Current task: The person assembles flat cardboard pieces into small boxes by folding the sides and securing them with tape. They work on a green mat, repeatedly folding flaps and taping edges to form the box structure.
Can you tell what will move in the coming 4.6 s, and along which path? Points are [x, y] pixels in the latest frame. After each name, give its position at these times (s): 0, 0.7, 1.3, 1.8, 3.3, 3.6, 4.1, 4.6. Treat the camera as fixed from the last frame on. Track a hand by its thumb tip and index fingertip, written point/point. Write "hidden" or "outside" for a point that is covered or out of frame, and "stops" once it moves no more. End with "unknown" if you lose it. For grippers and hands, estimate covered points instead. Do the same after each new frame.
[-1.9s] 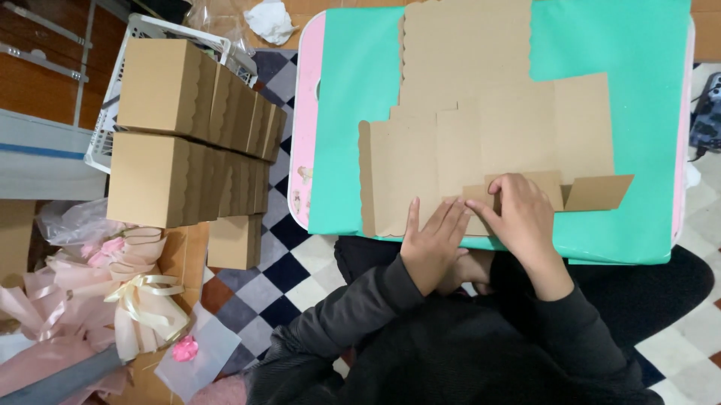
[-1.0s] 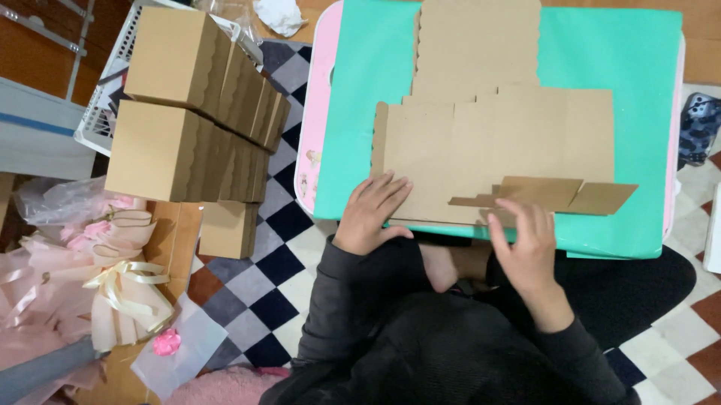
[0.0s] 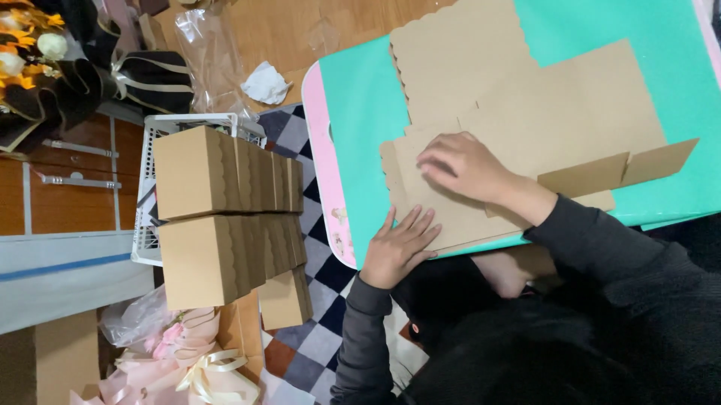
scalloped brown cardboard box blank: [527, 152] [541, 131] [531, 124] [522, 125] [519, 126] [519, 124] [523, 122] [518, 128]
left hand: [440, 255]/[443, 229] [470, 236]/[471, 224] [481, 235]/[466, 216] [479, 214]/[457, 215] [445, 240]/[440, 243] [439, 224]/[430, 227] [447, 224]/[443, 217] [445, 218]/[422, 188]
right hand: [422, 169]/[420, 163] [504, 221]/[494, 216] [496, 197]/[497, 191] [491, 196]/[503, 177] [499, 167]/[508, 179] [466, 244]/[456, 234] [465, 242]/[452, 220] [539, 201]/[544, 153]

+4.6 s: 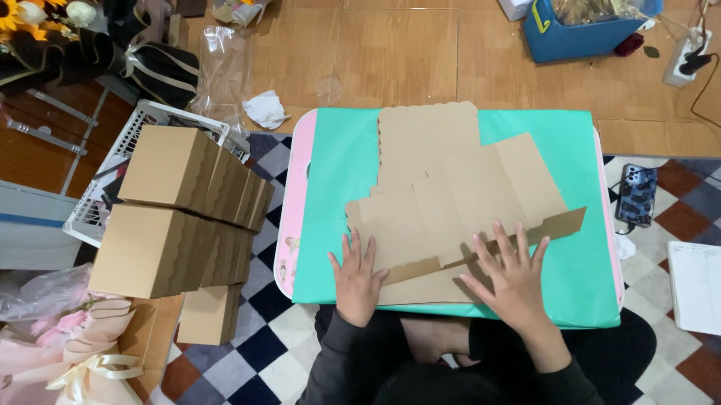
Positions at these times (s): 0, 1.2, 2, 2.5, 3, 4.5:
scalloped brown cardboard box blank: [458, 211] [440, 234] [438, 195] [436, 191] [437, 188] [438, 212]
left hand: [385, 269]/[372, 238] [340, 228]/[357, 230] [464, 270]/[428, 221] [458, 259]/[443, 221] [455, 256]/[443, 223] [466, 276]/[463, 242]
right hand: [461, 275]/[472, 236] [526, 253]/[541, 213] [500, 276]/[512, 256] [450, 301]/[456, 263] [478, 253]/[485, 256] [483, 242]/[520, 223]

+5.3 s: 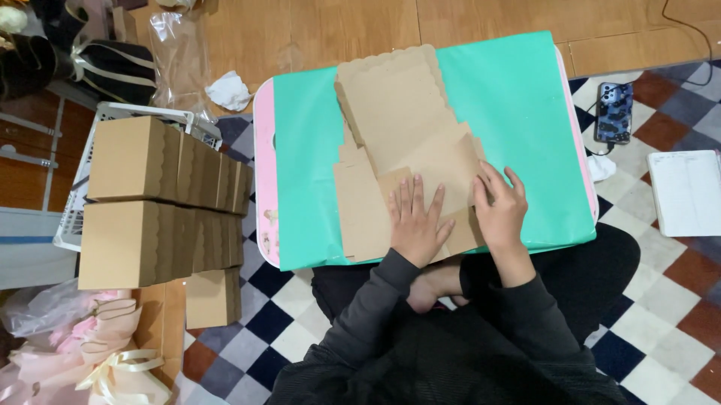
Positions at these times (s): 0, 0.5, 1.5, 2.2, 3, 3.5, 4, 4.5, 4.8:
scalloped brown cardboard box blank: [415, 160] [407, 154] [408, 152] [413, 182] [414, 191] [427, 198] stops
left hand: [455, 221]/[441, 185] [438, 217]/[428, 178] [444, 218]/[428, 179] [459, 254]/[433, 209] [441, 227]/[394, 180] [462, 224]/[428, 182] [461, 221]/[433, 182] [461, 225]/[447, 187] [461, 224]/[447, 187]
right hand: [478, 180]/[483, 164] [426, 208]/[432, 183] [456, 191]/[466, 189] [479, 180]/[488, 166] [445, 200]/[470, 180] [469, 200]/[494, 173] [452, 194]/[456, 179] [462, 177]/[466, 164] [459, 170]/[470, 170]

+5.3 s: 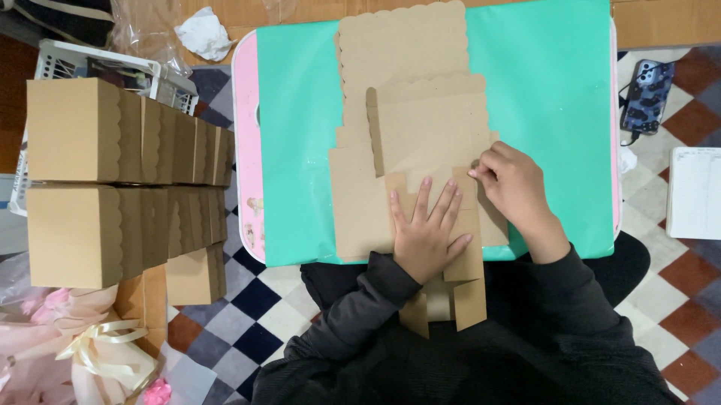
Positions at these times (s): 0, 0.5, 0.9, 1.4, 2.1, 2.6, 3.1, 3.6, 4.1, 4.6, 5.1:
scalloped brown cardboard box blank: [434, 196] [434, 201] [445, 219] [440, 218] [435, 217] [434, 216] [434, 216] [433, 218] [433, 219] [433, 214] [436, 209]
left hand: [472, 236]/[461, 191] [474, 237]/[461, 192] [488, 272]/[468, 214] [436, 193]/[397, 147] [482, 215]/[463, 156] [480, 215]/[457, 160] [479, 216]/[456, 160] [478, 216]/[456, 161] [475, 217]/[456, 162] [437, 174]/[425, 142] [423, 149]/[388, 108]
right hand: [474, 173]/[485, 176] [477, 208]/[489, 210] [478, 167]/[511, 139] [465, 167]/[502, 135] [465, 155]/[452, 141] [465, 112]/[475, 108] [472, 148]/[480, 146] [474, 180]/[483, 179] [467, 102]/[487, 99] [458, 111]/[460, 105] [464, 98]/[474, 92]

